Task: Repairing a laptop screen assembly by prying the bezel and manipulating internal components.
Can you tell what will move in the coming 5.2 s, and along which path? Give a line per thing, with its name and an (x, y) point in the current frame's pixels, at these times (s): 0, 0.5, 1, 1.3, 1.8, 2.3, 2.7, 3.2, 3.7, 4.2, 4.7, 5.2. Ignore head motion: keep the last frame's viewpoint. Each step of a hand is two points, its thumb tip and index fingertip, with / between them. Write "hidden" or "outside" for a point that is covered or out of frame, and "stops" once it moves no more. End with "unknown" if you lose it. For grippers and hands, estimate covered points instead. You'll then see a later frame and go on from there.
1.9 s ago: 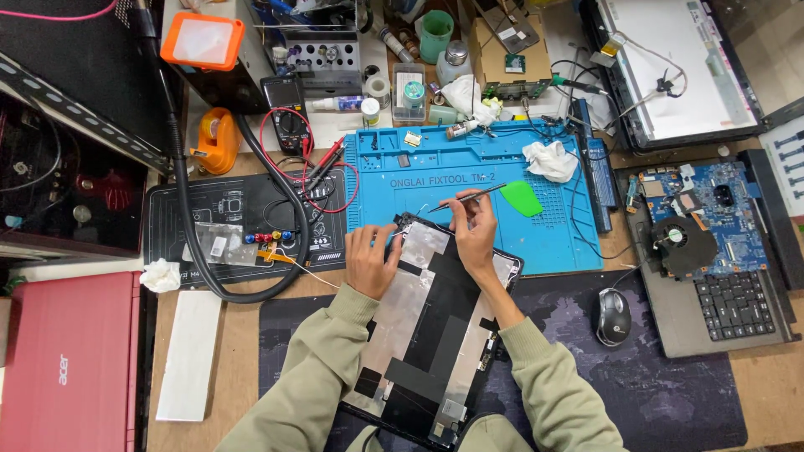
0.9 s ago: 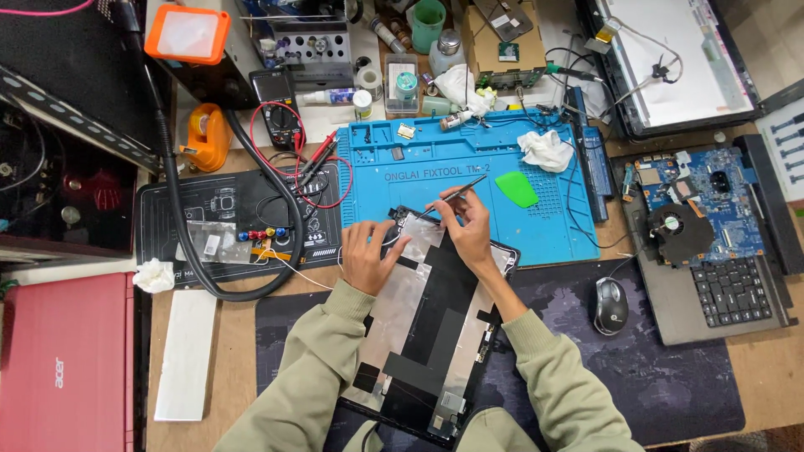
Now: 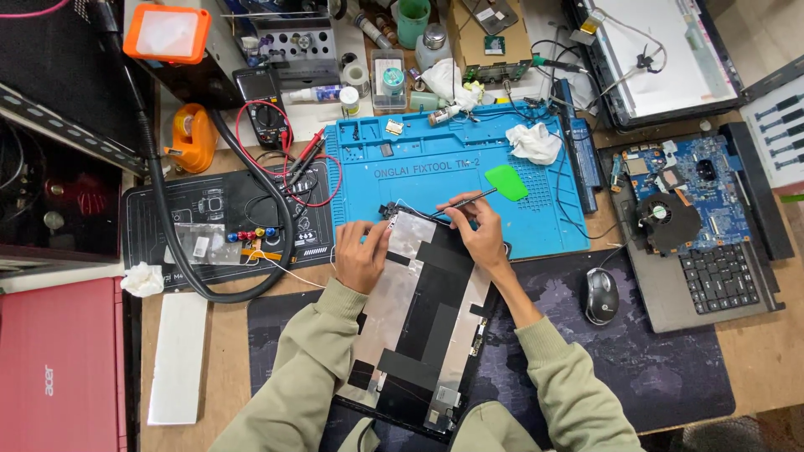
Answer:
black laptop screen cover with silver foil: (421, 318) (422, 319) (389, 331) (195, 295) stops
metal tweezers: (466, 201) (474, 200) (479, 180) (349, 176) (196, 239) hidden hidden hidden (149, 265) hidden hidden hidden
silver phone display panel with orange flex cable: (209, 244) (209, 244) (209, 244) (209, 244) (202, 250) (163, 271) hidden hidden hidden (173, 258) (173, 258) (165, 264)
small crumpled white tissue: (143, 280) (143, 280) (143, 280) (143, 280) (133, 285) (136, 286) (124, 288) (127, 290) (131, 287) (132, 283) (135, 283) (125, 286)
thin white antenna wire: (303, 279) (302, 279) (277, 267) stops
left hand: (389, 230)/(388, 224) (393, 232)/(386, 224) (369, 230)/(353, 216) (274, 220)/(264, 210) (135, 277)/(128, 267) (114, 291)/(116, 285) (106, 300)/(104, 286) (133, 291)/(112, 284) (137, 289)/(118, 283) (151, 285)/(140, 279) (180, 279)/(142, 277) (187, 280)/(135, 279)
right hand: (448, 208)/(448, 203) (456, 205)/(458, 200) (470, 185)/(462, 186) (353, 187)/(334, 182) (190, 245)/(183, 241) (144, 283)/(129, 262) (161, 284)/(146, 237) (175, 272)/(152, 232) (155, 276)/(144, 246) (147, 277)/(133, 246) (145, 275)/(133, 242) (145, 278)/(124, 245)

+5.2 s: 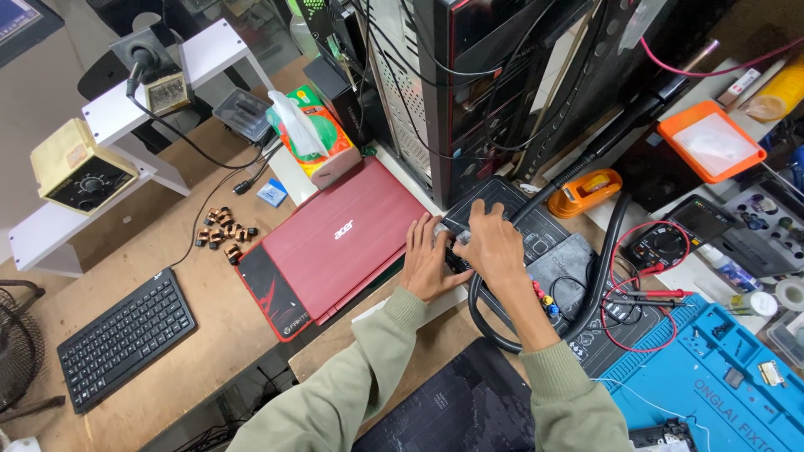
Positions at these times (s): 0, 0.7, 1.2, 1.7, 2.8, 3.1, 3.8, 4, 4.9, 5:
metal tweezers: hidden hidden (496, 212) (580, 240) hidden hidden hidden hidden (603, 280) (602, 281)
silver phone display panel with orange flex cable: (460, 236) (446, 219) (466, 226) (517, 233) (553, 261) (568, 254) (567, 240) (569, 210) (575, 138) (575, 138)
left hand: (474, 275)/(453, 239) (464, 265)/(449, 227) (463, 252)/(456, 242) (451, 255)/(452, 227) (531, 272)/(529, 260) (560, 250)/(554, 242) (555, 239)/(557, 229) (539, 220)/(542, 211) (546, 166)/(541, 160) (550, 166)/(543, 162)
right hand: (461, 248)/(478, 218) (426, 234)/(436, 198) (482, 222)/(490, 211) (556, 238)/(556, 238) (588, 284)/(621, 273) (606, 290)/(633, 274) (597, 288)/(621, 276) (599, 289)/(618, 281) stops

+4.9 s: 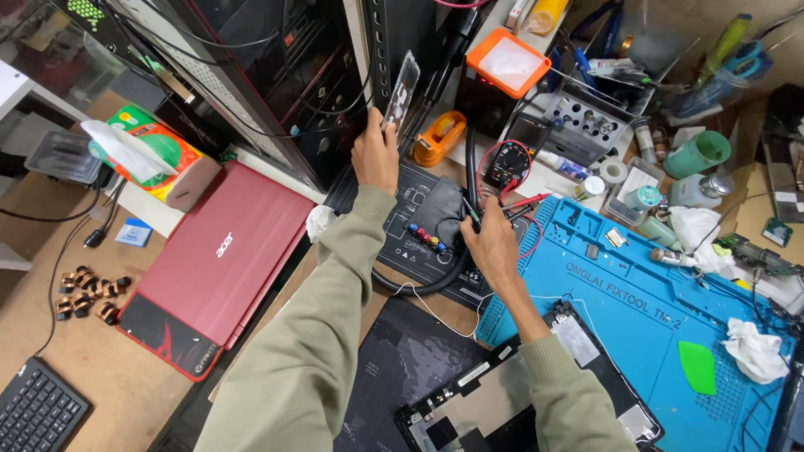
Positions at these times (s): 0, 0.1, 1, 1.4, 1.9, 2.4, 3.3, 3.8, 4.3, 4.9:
metal tweezers: (470, 211) (470, 212) (422, 176) (351, 196) (288, 227) (294, 215) (287, 217) (284, 217) hidden hidden
silver phone display panel with orange flex cable: (402, 90) (403, 91) (401, 111) hidden hidden hidden hidden hidden hidden hidden
red Acer laptop: (225, 247) (225, 247) (225, 247) (225, 247) (225, 247) (225, 248) (238, 248) (224, 249) (240, 266) (275, 276)
small crumpled white tissue: (319, 222) (319, 222) (319, 222) (319, 222) (319, 222) (318, 219) (344, 212) (358, 207) stops
left hand: (390, 124)/(385, 119) (394, 124)/(388, 121) (398, 133)/(394, 140) (341, 168)/(347, 165) (194, 296)/(171, 293) (174, 297)/(158, 302) (157, 295)/(168, 297) (155, 298)/(168, 303) (168, 317)/(185, 327) (204, 319)/(211, 332)
right hand: (469, 221)/(479, 211) (468, 221)/(480, 211) (411, 181)/(420, 180) (339, 196)/(362, 221) (282, 242)/(298, 208) (286, 233)/(301, 201) (324, 222)/(321, 207) (276, 227)/(293, 201) (290, 235)/(311, 210) (349, 241)/(354, 224)

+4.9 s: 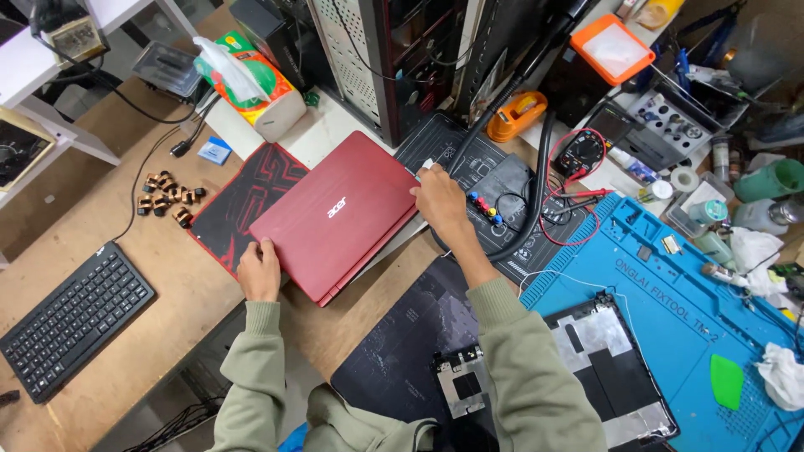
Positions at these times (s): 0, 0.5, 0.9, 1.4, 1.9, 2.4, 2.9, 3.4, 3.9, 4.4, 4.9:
black laptop screen cover with silver foil: (565, 383) (565, 383) (565, 383) (551, 403) (561, 385) (566, 390) (566, 389) (564, 389) (555, 383) stops
metal tweezers: hidden (489, 200) (683, 334) (679, 369) (725, 339) (687, 322) (673, 311) (667, 314) (714, 344) (709, 349) (707, 350)
thin white antenna wire: (538, 272) (538, 272) (538, 272) (538, 272) (538, 272) (549, 295) (555, 293) (546, 290) (529, 288) (524, 285) (521, 284)
left hand: (266, 240)/(267, 254) (365, 224)/(359, 234) (576, 304)/(562, 296) (626, 340)/(647, 329) (604, 294)/(599, 288) (589, 285)/(585, 286) (604, 294)/(599, 294) (603, 299)/(610, 293) (595, 297)/(603, 298) (592, 298)/(603, 298) (603, 305)/(605, 300)
right hand: (413, 193)/(419, 180) (484, 208)/(478, 196) (660, 335)/(664, 324) (671, 371)/(672, 373) (718, 354)/(706, 338) (673, 318)/(686, 313) (663, 310)/(673, 303) (656, 311)/(666, 306) (704, 339)/(718, 336) (696, 343)/(708, 340) (694, 345)/(703, 343)

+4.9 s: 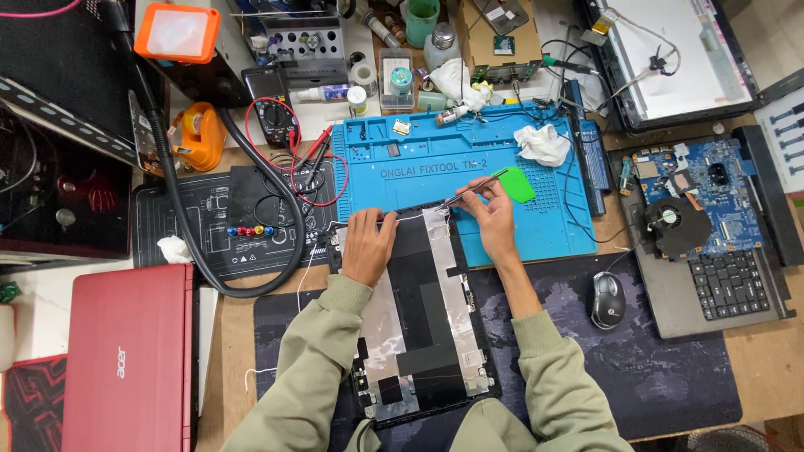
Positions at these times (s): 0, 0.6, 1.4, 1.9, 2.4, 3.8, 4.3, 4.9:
black laptop screen cover with silver foil: (413, 310) (413, 311) (415, 312) (414, 314) (409, 322) (388, 243) (406, 254) (403, 257)
metal tweezers: (476, 187) (490, 184) (480, 188) (487, 186) (493, 191) (504, 229) (506, 208) (460, 250)
thin white antenna wire: (300, 282) (301, 282) (297, 285) (295, 283) (325, 359) (325, 359) (327, 307) (319, 331)
left hand: (395, 221)/(392, 217) (394, 222)/(391, 220) (395, 223)/(392, 220) (404, 223)/(391, 211) (393, 224)/(379, 230) (296, 254)/(291, 252) (325, 279)/(315, 291) (331, 294)/(338, 311)
right hand: (466, 192)/(471, 184) (485, 186)/(490, 179) (473, 191)/(477, 184) (479, 188)/(484, 179) (503, 181)/(494, 176) (485, 231)/(492, 225) (491, 214)/(496, 206) (430, 247)/(427, 242)

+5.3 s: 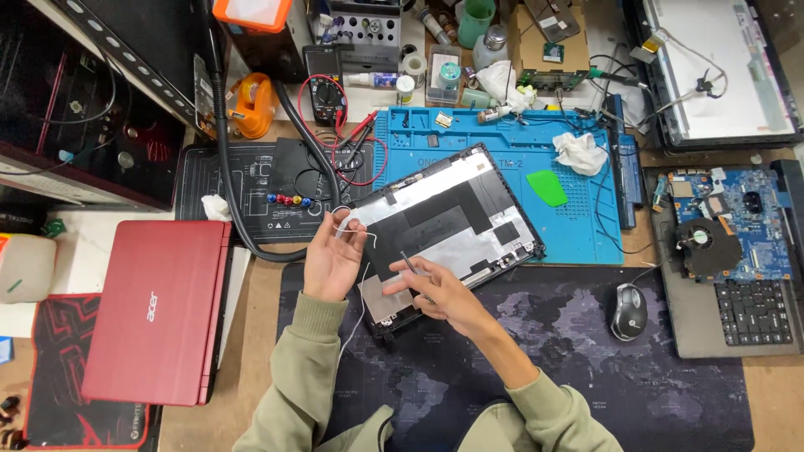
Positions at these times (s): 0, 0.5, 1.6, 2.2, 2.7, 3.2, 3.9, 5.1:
black laptop screen cover with silver foil: (433, 241) (433, 241) (438, 238) (440, 241) (440, 253) (449, 264) (448, 263) (458, 258)
metal tweezers: (416, 275) (389, 299) (448, 263) (482, 286) (508, 268) (517, 238) (529, 207) (530, 217)
thin white antenna wire: (364, 274) (370, 275) (420, 238) (432, 234) (436, 262) (457, 275) (478, 280) (478, 280)
left hand: (328, 213)/(347, 213) (324, 203)/(337, 197) (340, 222)/(316, 203) (386, 217)/(376, 194) (382, 249)/(360, 256) (395, 282)/(371, 301) (393, 210)/(384, 198) (391, 208)/(376, 186)
right hand: (402, 272)/(389, 266) (383, 305)/(372, 308) (439, 267)/(435, 256) (463, 294)/(478, 272) (488, 268)/(504, 253) (501, 237)/(509, 228) (529, 224)/(520, 214) (510, 240)/(516, 235)

